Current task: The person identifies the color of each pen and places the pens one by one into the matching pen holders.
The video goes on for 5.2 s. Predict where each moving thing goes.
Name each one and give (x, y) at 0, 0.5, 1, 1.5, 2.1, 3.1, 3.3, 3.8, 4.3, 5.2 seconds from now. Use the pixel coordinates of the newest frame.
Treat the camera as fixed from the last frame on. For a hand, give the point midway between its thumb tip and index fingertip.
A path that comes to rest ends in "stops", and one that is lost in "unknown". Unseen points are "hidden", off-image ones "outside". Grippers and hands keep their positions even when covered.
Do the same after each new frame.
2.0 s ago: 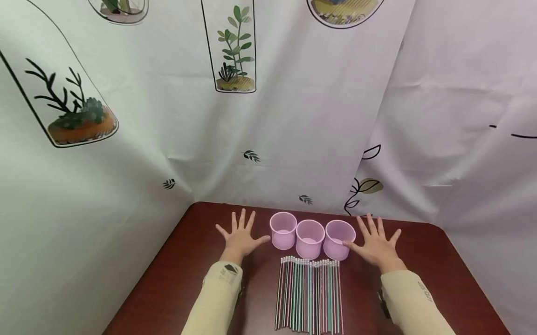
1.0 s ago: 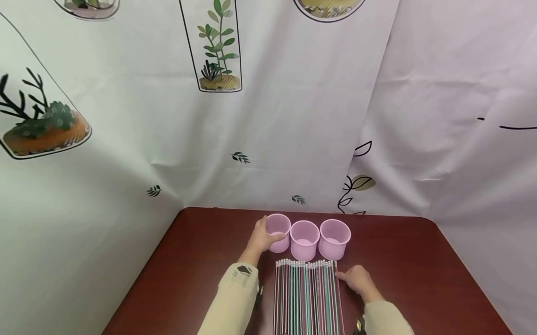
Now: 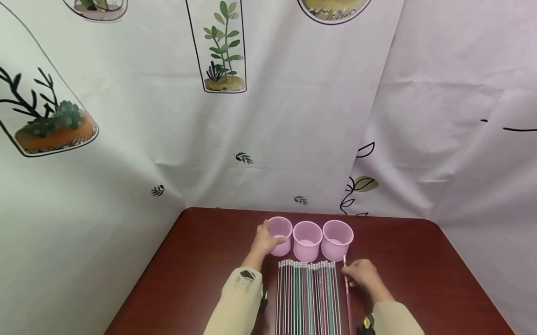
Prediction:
red pencil with white tip: (348, 296) (351, 291) (352, 246) (353, 227) (354, 216) (349, 234) stops
right hand: (345, 278) (348, 270) (353, 225) (356, 209) (363, 202) (359, 228) (359, 231) (351, 247) (332, 280) (332, 283)

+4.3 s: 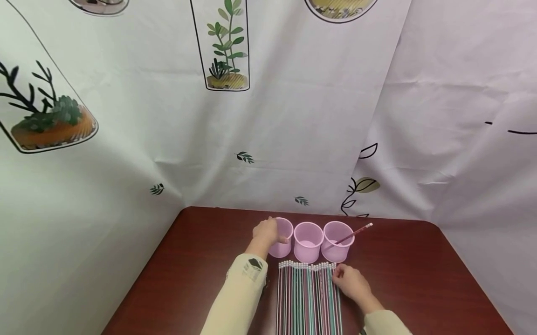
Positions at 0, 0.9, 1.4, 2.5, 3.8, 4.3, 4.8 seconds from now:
red pencil with white tip: (335, 300) (335, 299) (334, 297) (334, 276) (352, 229) (351, 235) (351, 235)
right hand: (334, 282) (333, 285) (331, 282) (331, 257) (362, 223) (358, 234) (359, 238)

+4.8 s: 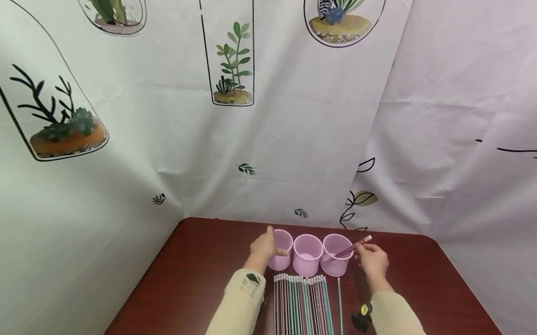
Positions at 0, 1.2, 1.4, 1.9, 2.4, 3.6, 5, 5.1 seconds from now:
red pencil with white tip: (325, 306) (325, 306) (325, 306) (325, 308) (326, 307) (329, 298) (358, 229) (359, 231)
right hand: (359, 249) (322, 292) (321, 298) (323, 300) (324, 302) (328, 285) (367, 223) (367, 225)

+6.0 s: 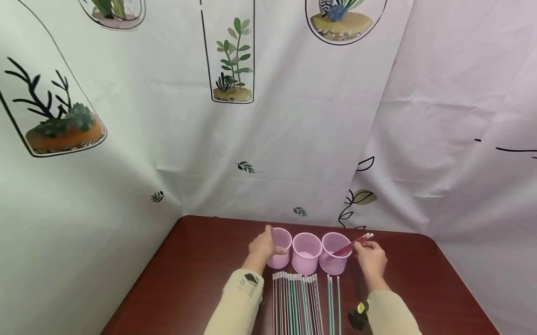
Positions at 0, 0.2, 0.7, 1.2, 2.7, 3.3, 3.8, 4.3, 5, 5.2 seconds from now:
red pencil with white tip: hidden hidden (317, 304) (317, 304) (319, 305) (327, 298) (337, 271) (352, 234) (352, 238) (351, 242)
right hand: (359, 248) (358, 250) (358, 251) (340, 259) (318, 298) (326, 282) (337, 252) (360, 225) (359, 233) (357, 240)

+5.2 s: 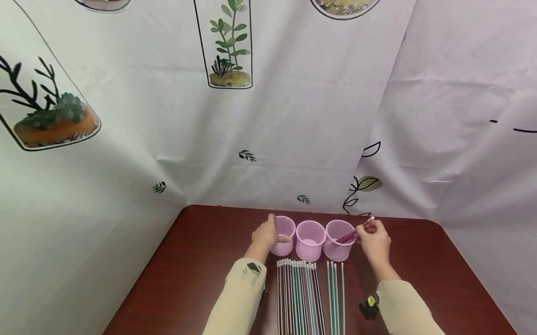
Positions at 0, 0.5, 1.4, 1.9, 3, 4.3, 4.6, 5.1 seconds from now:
red pencil with white tip: hidden (315, 298) (315, 298) (315, 298) (316, 291) (337, 248) (345, 235) (357, 226)
right hand: (361, 229) (362, 235) (318, 272) (311, 287) (314, 285) (338, 241) (347, 229) (365, 220)

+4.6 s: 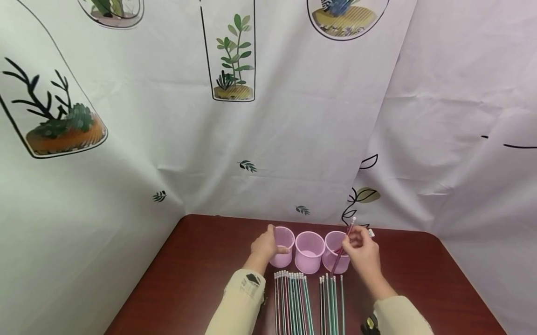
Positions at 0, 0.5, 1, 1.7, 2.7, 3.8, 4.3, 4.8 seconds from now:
red pencil with white tip: (344, 245) (356, 236) (366, 234) (362, 237) (358, 246) stops
right hand: (346, 239) (364, 230) (377, 226) (372, 230) (363, 244) (302, 297) (305, 303) (304, 303)

